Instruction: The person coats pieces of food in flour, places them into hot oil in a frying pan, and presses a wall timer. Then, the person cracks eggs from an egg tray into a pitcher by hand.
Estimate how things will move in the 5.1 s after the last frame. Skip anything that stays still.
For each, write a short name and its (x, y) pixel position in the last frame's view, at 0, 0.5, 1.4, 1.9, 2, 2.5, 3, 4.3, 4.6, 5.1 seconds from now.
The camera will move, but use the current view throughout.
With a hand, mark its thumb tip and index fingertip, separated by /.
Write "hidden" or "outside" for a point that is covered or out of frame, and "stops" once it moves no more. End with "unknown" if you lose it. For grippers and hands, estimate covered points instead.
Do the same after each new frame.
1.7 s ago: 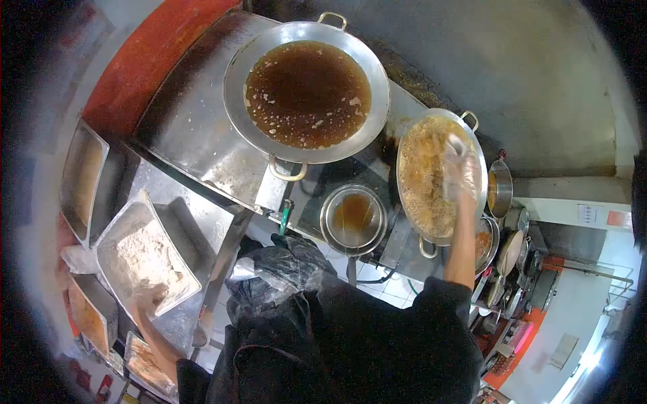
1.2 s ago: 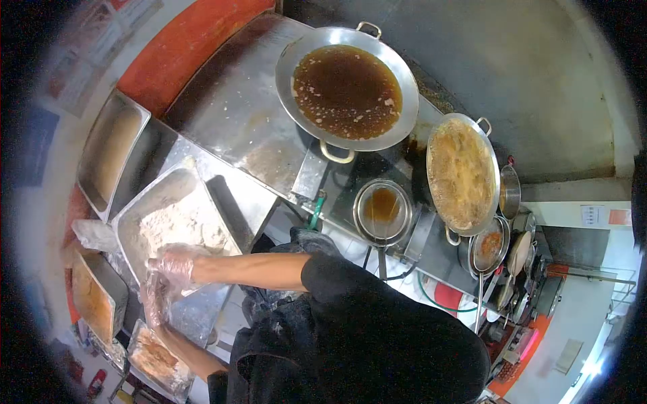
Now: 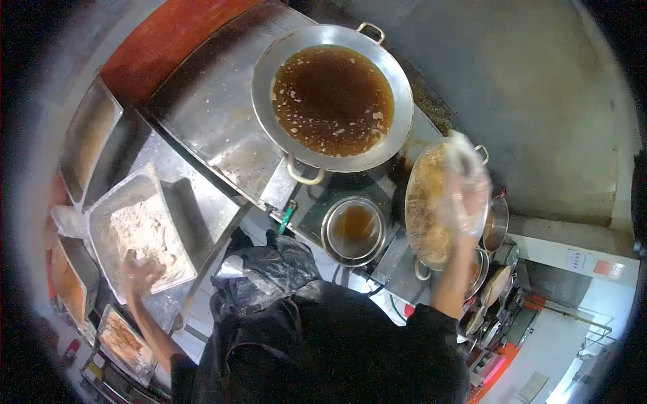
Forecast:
flour-coated chicken piece: hidden (126, 274) (446, 162) hidden hidden hidden hidden hidden hidden hidden
flour-coated chicken piece: hidden hidden hidden hidden hidden hidden hidden (137, 261) (433, 193) hidden
left hand: (151, 263)/(144, 254) (128, 288)/(113, 271) (166, 254)/(149, 226) (148, 239)/(139, 226) (141, 243)/(134, 231) (149, 266)/(145, 254) (171, 244)/(166, 238) (117, 261)/(121, 252) (159, 234)/(140, 213) (144, 230)/(135, 215)
right hand: (438, 178)/(458, 154) (147, 288)/(133, 265) (451, 177)/(456, 171) (251, 196)/(250, 176) (160, 256)/(148, 241) (136, 222)/(138, 217) (407, 241)/(416, 212) (150, 273)/(149, 255) (428, 226)/(444, 217) (451, 177)/(453, 163)

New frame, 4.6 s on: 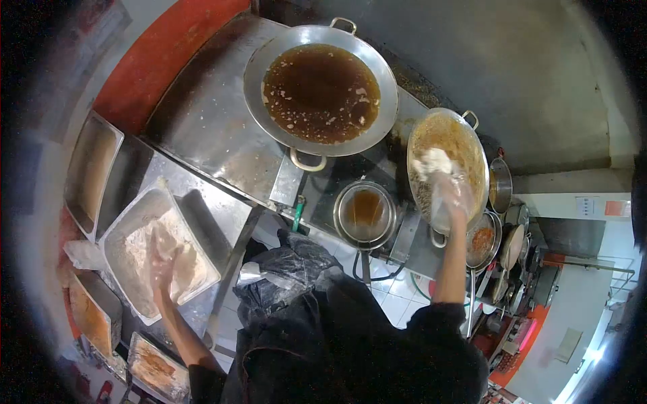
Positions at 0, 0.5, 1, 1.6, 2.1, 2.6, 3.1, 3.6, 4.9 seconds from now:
flour-coated chicken piece: hidden hidden hidden (200, 232) (465, 165) (458, 175) (458, 175) hidden hidden
left hand: (177, 246)/(155, 230) (161, 250)/(149, 237) (148, 263)/(141, 252) (184, 277)/(176, 260) (176, 265)/(160, 252) (164, 276)/(149, 265) (121, 304)/(123, 292) (170, 345)/(166, 331) outside
right hand: (434, 196)/(448, 184) (444, 135)/(442, 124) (180, 230)/(181, 223) (203, 252)/(204, 220) (472, 163)/(476, 161) (518, 131)/(521, 129) (177, 345)/(157, 306) (159, 348)/(151, 339) (157, 398)/(153, 399)

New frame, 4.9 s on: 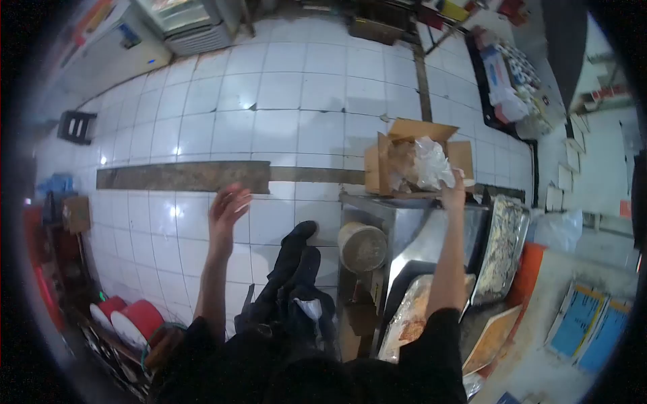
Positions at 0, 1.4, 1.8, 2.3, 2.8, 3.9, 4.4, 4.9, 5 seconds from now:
brown egg: hidden hidden hidden hidden hidden (34, 257) (37, 256) (35, 267) (37, 270)
brown egg: hidden hidden hidden hidden hidden (31, 248) (35, 253) hidden (35, 266)
left hand: (237, 200)/(237, 184) (121, 293)/(118, 303) (109, 282)/(113, 291) (84, 290)/(88, 297) unknown
right hand: (445, 179)/(454, 170) (165, 179)/(168, 167) (80, 190)/(80, 182) (49, 232)/(49, 229) unknown

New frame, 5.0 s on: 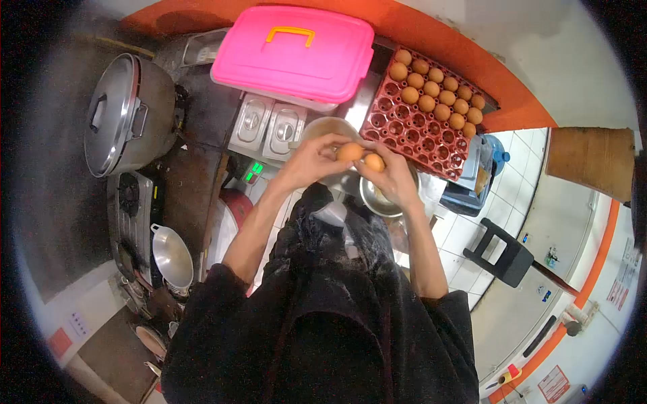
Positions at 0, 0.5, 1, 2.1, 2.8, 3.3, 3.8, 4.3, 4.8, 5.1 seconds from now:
brown egg: (350, 153) (324, 134) (324, 131) hidden hidden hidden hidden hidden hidden hidden
brown egg: (374, 163) (341, 141) hidden hidden (437, 183) (362, 142) (343, 138) (388, 199) (422, 251) (426, 294)
brown egg: (409, 95) (409, 95) (409, 95) (411, 95) (382, 152) (342, 137) (329, 137) (330, 129) (413, 231) hidden
left hand: (349, 166)/(350, 145) (325, 146)/(332, 121) (319, 132)/(328, 120) (418, 100)/(415, 78) (382, 143)/(392, 136) (342, 140)/(346, 119) (327, 146)/(336, 114) (314, 133)/(334, 112) (417, 246)/(432, 222) (442, 271)/(455, 255)
right hand: (360, 165)/(363, 143) (327, 143)/(333, 128) (338, 145)/(337, 130) (436, 258)/(434, 254) (431, 183)/(441, 168) (355, 137)/(362, 120) (335, 143)/(335, 122) (334, 135)/(333, 122) (422, 243)/(425, 239) (428, 290)/(433, 287)

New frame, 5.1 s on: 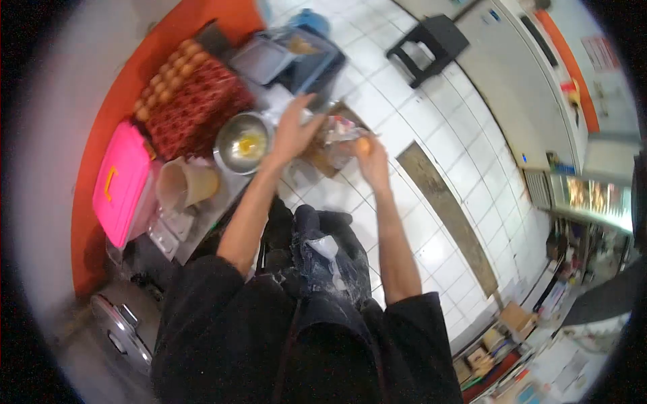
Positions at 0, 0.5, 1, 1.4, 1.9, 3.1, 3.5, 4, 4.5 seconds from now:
brown egg: (362, 146) (426, 288) (443, 338) (455, 361) hidden hidden hidden hidden hidden
left hand: (322, 117)/(311, 96) (384, 198)/(382, 186) (546, 280)/(551, 273) (541, 320)/(547, 315) (512, 403)/(514, 403) outside outside outside outside/(418, 402)
right hand: (352, 142)/(359, 134) (434, 311)/(433, 311) (449, 334)/(443, 335) (460, 360)/(454, 360) (457, 377)/(457, 373) (464, 403)/(464, 401) (460, 402)/(461, 400) (473, 382)/(470, 380) (492, 358)/(491, 354)

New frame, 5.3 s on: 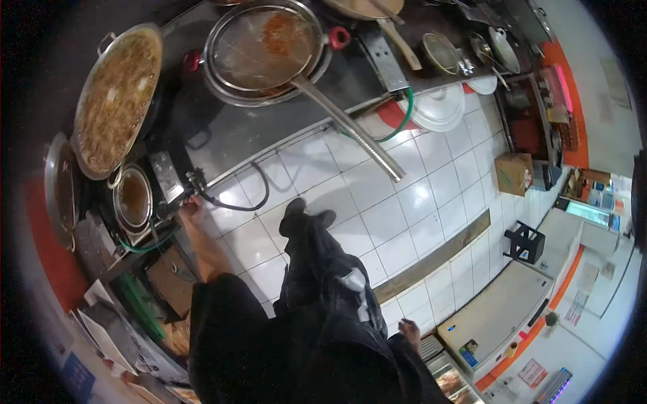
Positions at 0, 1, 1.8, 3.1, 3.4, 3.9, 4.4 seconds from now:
brown egg: hidden hidden (546, 179) (579, 147) (583, 143) (583, 121) (578, 115)
brown egg: hidden hidden hidden (577, 131) (582, 124) (576, 115) (573, 112)
left hand: (184, 198)/(185, 199) (382, 204)/(377, 203) (561, 102)/(557, 100) (576, 132)/(578, 131) (583, 124)/(581, 123) (578, 115)/(574, 112) (575, 113)/(572, 111)
right hand: (403, 323)/(402, 318) (490, 223)/(488, 222) (547, 173)/(544, 174) (580, 145)/(578, 144) (584, 142)/(581, 140) (583, 119)/(582, 119) (579, 115)/(578, 115)

